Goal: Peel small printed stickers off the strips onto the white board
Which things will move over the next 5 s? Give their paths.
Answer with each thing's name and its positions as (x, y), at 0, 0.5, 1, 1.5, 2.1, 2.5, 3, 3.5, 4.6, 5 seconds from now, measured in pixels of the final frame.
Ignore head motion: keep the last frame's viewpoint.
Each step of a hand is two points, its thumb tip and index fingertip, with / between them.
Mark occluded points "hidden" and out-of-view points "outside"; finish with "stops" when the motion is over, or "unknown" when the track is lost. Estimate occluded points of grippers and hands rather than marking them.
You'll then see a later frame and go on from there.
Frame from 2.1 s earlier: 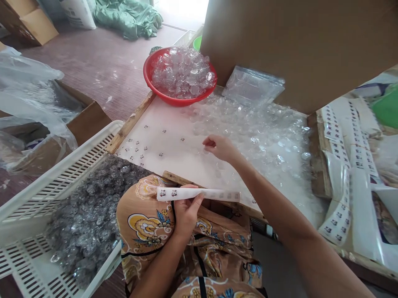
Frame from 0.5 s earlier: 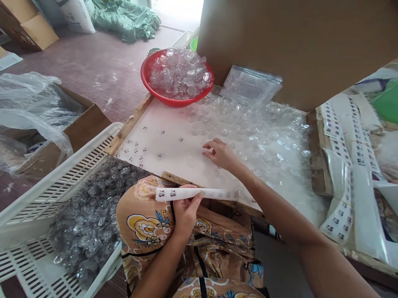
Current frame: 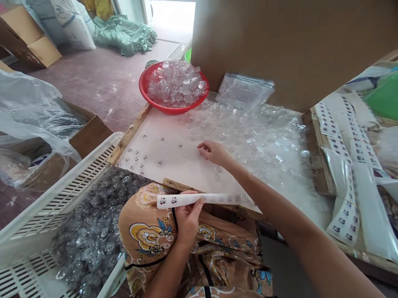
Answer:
right hand: (201, 150)/(198, 150) (201, 143)/(199, 141) (202, 140)/(199, 136) (195, 143)/(195, 141) (207, 139)/(203, 139) (209, 135)/(206, 133) (214, 141)/(209, 140) (214, 145)/(212, 142) (221, 145)/(217, 143) (218, 145)/(215, 139)

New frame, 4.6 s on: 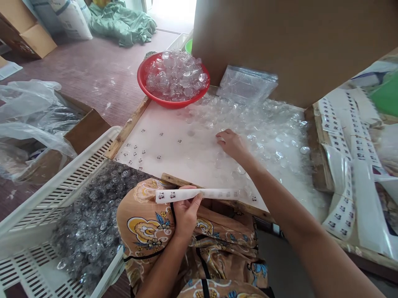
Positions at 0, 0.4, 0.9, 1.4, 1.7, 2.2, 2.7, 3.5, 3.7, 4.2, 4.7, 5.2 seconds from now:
right hand: (222, 140)/(217, 138) (218, 140)/(215, 134) (216, 139)/(209, 135) (215, 140)/(213, 135) (215, 139)/(213, 134) (189, 160)/(188, 157) (177, 185)/(177, 190) (191, 162)/(190, 163) (187, 162)/(184, 163) (175, 158)/(171, 159) (160, 194)/(163, 199) (194, 152)/(196, 153)

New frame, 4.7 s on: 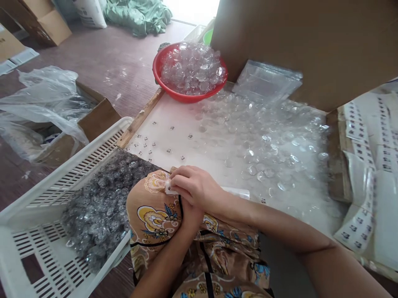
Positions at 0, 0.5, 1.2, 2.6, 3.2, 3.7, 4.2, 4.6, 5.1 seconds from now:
bunch of white panda sticker strips: (206, 190) (206, 189) (204, 190) (202, 186) (203, 186) (209, 187) (183, 188) (156, 178) (128, 156)
white sticker backing strip: hidden hidden hidden (312, 135) outside (393, 196) (394, 201) (394, 201) hidden
left hand: (197, 179)/(198, 183) (211, 189)/(205, 186) (211, 190)/(204, 187) (210, 188)/(203, 181) (211, 188)/(203, 181) (213, 189)/(206, 183) (193, 186)/(187, 181) (171, 173)/(162, 169) (142, 154)/(132, 151)
right hand: (170, 185)/(172, 190) (204, 147)/(206, 148) (186, 154)/(182, 147) (265, 157)/(266, 162) outside (356, 175)/(359, 173) (230, 178)/(229, 176) (209, 159)/(206, 159) (195, 139)/(199, 140)

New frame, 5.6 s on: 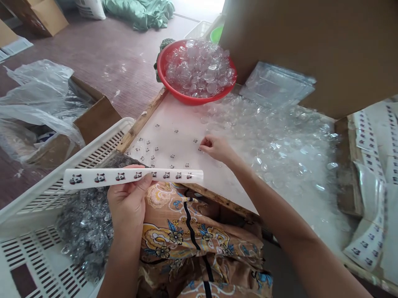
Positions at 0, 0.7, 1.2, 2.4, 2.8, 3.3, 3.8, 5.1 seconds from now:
right hand: (202, 148)/(203, 149) (190, 157)/(187, 155) (186, 173)/(185, 174) (206, 147)/(204, 148) (199, 150)/(194, 146) (197, 151)/(198, 154) (215, 140)/(215, 141) (225, 145)/(229, 148)

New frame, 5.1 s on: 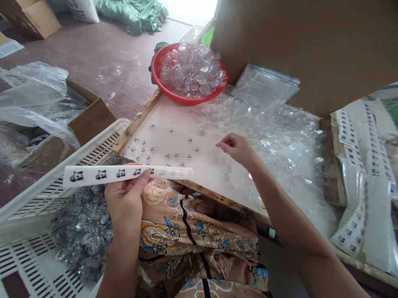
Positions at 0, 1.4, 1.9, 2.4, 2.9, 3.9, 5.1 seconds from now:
bunch of white panda sticker strips: (130, 172) (141, 171) (143, 170) (142, 170) (149, 169) (201, 189) (210, 195)
left hand: (148, 171)/(139, 167) (150, 171)/(151, 167) (151, 170)/(150, 167) (151, 170)/(150, 167) (156, 171)/(157, 160) (210, 193)/(206, 184) (218, 193)/(212, 188)
right hand: (217, 143)/(221, 146) (163, 170)/(159, 171) (216, 155)/(219, 158) (208, 160)/(205, 158) (164, 166)/(161, 165) (228, 157)/(229, 159) (203, 184)/(203, 184)

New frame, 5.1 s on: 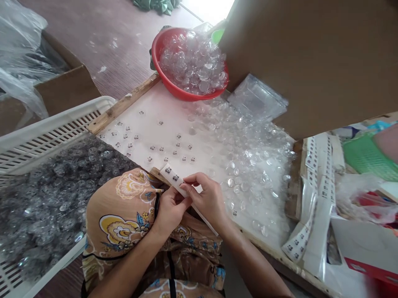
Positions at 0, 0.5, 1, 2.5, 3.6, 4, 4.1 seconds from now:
right hand: (184, 184)/(183, 185) (216, 150)/(218, 152) (209, 150)/(209, 151) (208, 138)/(211, 139) (173, 171)/(173, 169) (202, 151)/(204, 153) (217, 142)/(219, 143)

